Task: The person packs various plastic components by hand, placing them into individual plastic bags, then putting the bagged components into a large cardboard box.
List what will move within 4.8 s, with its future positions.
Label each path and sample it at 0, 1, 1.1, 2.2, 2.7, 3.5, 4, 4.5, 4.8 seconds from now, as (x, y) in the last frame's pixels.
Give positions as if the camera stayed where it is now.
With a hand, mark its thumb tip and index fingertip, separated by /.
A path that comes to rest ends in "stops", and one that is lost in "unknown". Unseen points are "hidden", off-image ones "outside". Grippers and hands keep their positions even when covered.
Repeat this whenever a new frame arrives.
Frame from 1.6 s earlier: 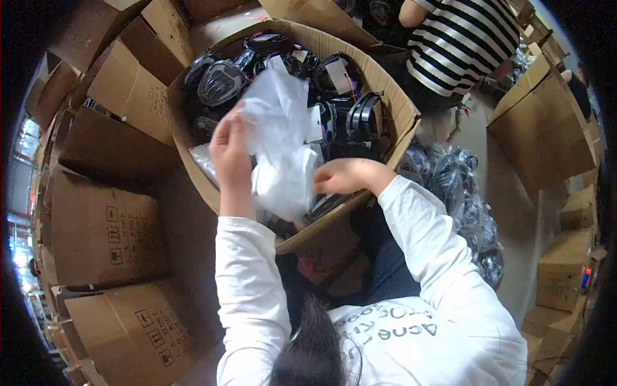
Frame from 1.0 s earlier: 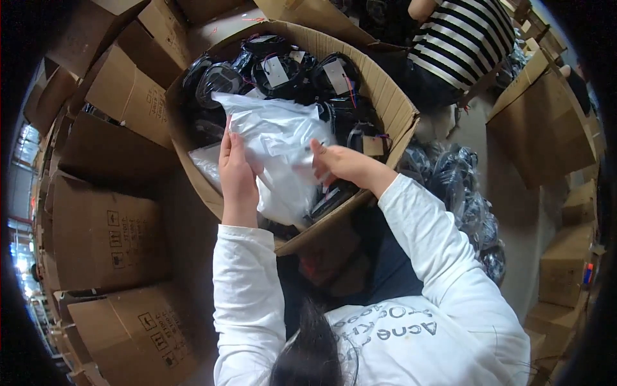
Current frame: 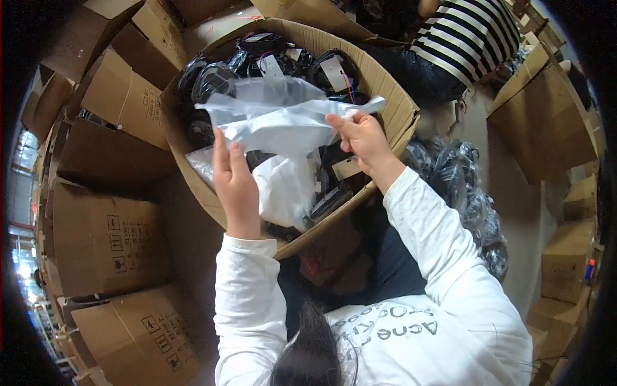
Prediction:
clear plastic bag: (287, 118) (330, 119) (329, 122) (381, 113) (381, 118) (370, 138) (364, 142) (367, 154) (368, 150)
black headlamp with clear lens: (271, 68) (271, 68) (271, 68) (289, 72) (290, 93) (302, 134) (278, 130) (268, 130) (254, 153)
left hand: (235, 145)/(223, 126) (267, 152)/(261, 160) (276, 154)/(269, 159) (265, 86)/(250, 82) (256, 94)/(250, 84) (332, 188)/(343, 172) (230, 137)/(243, 124) (233, 148)/(238, 127) (188, 165)/(214, 129)
right hand: (331, 114)/(338, 130) (387, 99)/(393, 81) (385, 97)/(390, 70) (330, 131)/(328, 125) (322, 121)/(339, 96) (298, 158)/(301, 172) (309, 157)/(299, 150) (312, 153)/(305, 107) (349, 130)/(339, 111)

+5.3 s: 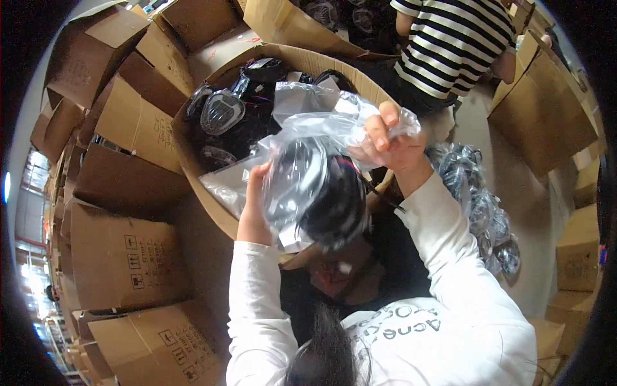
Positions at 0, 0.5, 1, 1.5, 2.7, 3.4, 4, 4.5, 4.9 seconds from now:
clear plastic bag: (333, 118) (307, 120) (280, 132) (292, 121) (341, 179) (349, 175) (428, 118) (413, 168) (414, 172)
black headlamp with clear lens: (313, 193) (295, 144) (269, 149) (276, 145) (344, 184) (352, 181) (427, 119) (413, 171) (415, 174)
clear plastic bag: hidden hidden hidden hidden hidden hidden (303, 202) (292, 175) (295, 157)
left hand: (260, 164)/(286, 155) (248, 154)/(279, 138) (226, 167)/(254, 143) (226, 158)/(250, 140) (333, 223)/(319, 225) (325, 207)/(327, 204) (296, 184)/(280, 160) (288, 161)/(286, 155) (266, 158)/(259, 137)
right hand: (414, 145)/(397, 126) (362, 132)/(341, 121) (328, 192)/(318, 187) (350, 129)/(351, 94) (361, 126)/(354, 114) (352, 142)/(342, 132) (536, 122)/(534, 98) (425, 158)/(419, 160) (388, 144)/(388, 143)

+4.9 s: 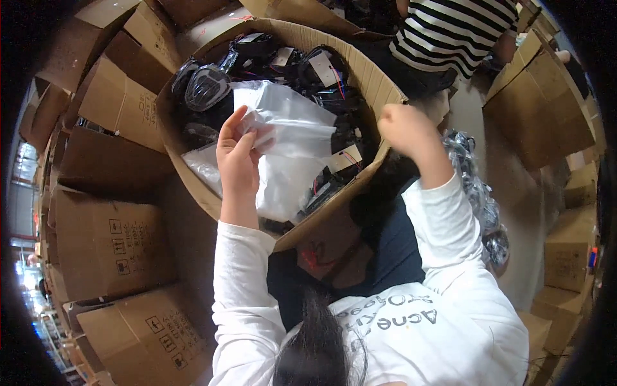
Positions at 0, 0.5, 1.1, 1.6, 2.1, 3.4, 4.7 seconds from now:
clear plastic bag: (284, 130) (288, 128) (256, 143) (290, 114) (300, 136) (354, 66) (347, 102)
left hand: (253, 132)/(246, 109) (242, 138)/(226, 108) (262, 142)/(234, 123) (207, 151)/(217, 127) (301, 158)/(297, 149) (255, 125)/(248, 122) (227, 155)/(251, 138)
right hand: (385, 123)/(384, 122) (360, 100)/(330, 97) (303, 127)/(302, 141) (292, 131)/(297, 146) (300, 145)/(311, 158) (311, 88)/(312, 82) (315, 125)/(314, 137)

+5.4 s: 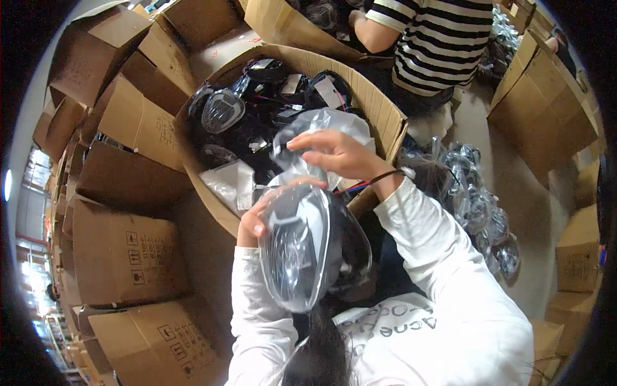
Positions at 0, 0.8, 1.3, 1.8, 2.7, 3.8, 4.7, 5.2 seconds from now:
clear plastic bag: (326, 140) (302, 177) (301, 196) (317, 182) (318, 184) (325, 179) (522, 133) (418, 164)
black headlamp with clear lens: (310, 246) (300, 177) (307, 200) (321, 186) (320, 189) (325, 186) (523, 135) (417, 169)
left hand: (263, 230)/(316, 187) (262, 187)/(250, 164) (306, 201)/(302, 201) (288, 206)/(294, 183) (314, 193)/(306, 169) (345, 224)/(336, 221) (278, 196)/(266, 181) (290, 219)/(283, 197)
right hand: (308, 161)/(295, 149) (335, 133)/(332, 86) (323, 170)/(295, 142) (319, 159)/(324, 162) (316, 155)/(313, 156) (331, 146)/(327, 147) (449, 83)/(450, 71) (428, 155)/(426, 157)

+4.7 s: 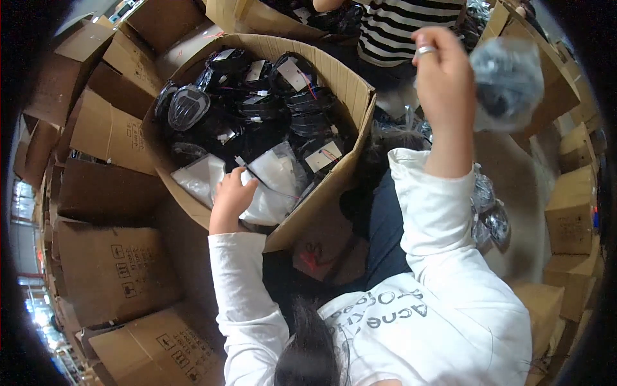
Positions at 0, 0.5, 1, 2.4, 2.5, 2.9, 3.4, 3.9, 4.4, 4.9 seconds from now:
clear plastic bag: (501, 85) (396, 136) (400, 140) stops
black headlamp with clear lens: (503, 87) (396, 141) (400, 144) stops
clear plastic bag: (272, 183) (277, 178) (273, 178) (277, 155) (266, 125) (273, 146) (312, 118) (327, 74) (322, 82) (326, 82)
black headlamp with clear lens: hidden hidden hidden (256, 130) (256, 130) (254, 130) (253, 130) (201, 96) (245, 84) (254, 65)
left hand: (255, 179)/(241, 166) (270, 203)/(261, 182) (240, 169)/(235, 167) (253, 161)/(252, 160) (201, 155)/(208, 159) (233, 154)/(235, 158) (257, 154)/(236, 142) (217, 104)/(187, 106) (231, 97)/(233, 105) (241, 71)/(248, 83)
right hand: (418, 42)/(418, 31) (407, 126)/(405, 128) (296, 141)/(297, 141) (276, 145)/(291, 140) (317, 99)/(337, 104) (293, 139)/(293, 134) (307, 160)/(287, 150) (356, 79)/(362, 42) (327, 101)/(320, 61) (322, 107)/(313, 70)

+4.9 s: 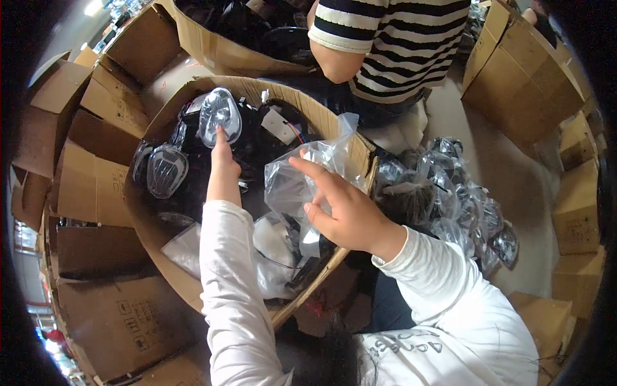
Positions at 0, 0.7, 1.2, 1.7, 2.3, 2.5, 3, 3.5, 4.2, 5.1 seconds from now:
clear plastic bag: (308, 174) (316, 181) (327, 181) (280, 278) (239, 265) (224, 241) (214, 272) (193, 226) (237, 295) (250, 291)
black headlamp with clear lens: (224, 119) (208, 130) (275, 331) (271, 247) (236, 247) (215, 245) (200, 256) (191, 259) (231, 297) (250, 296)
left hand: (209, 130)/(222, 139) (212, 139)/(197, 139) (209, 364)/(194, 296) (223, 260)/(247, 246) (201, 258)/(214, 242) (185, 273)/(198, 254) (175, 274)/(186, 262) (162, 280)/(174, 263) (206, 300)/(177, 297) (279, 303)/(272, 293)
right hand: (307, 213)/(288, 164) (306, 211)/(292, 172) (295, 271)/(268, 244) (387, 263)/(320, 261) (286, 370)/(255, 356) (287, 318)/(252, 312) (268, 346)/(242, 353) (274, 194)/(277, 188) (293, 262)/(280, 260) (287, 307)/(258, 292)

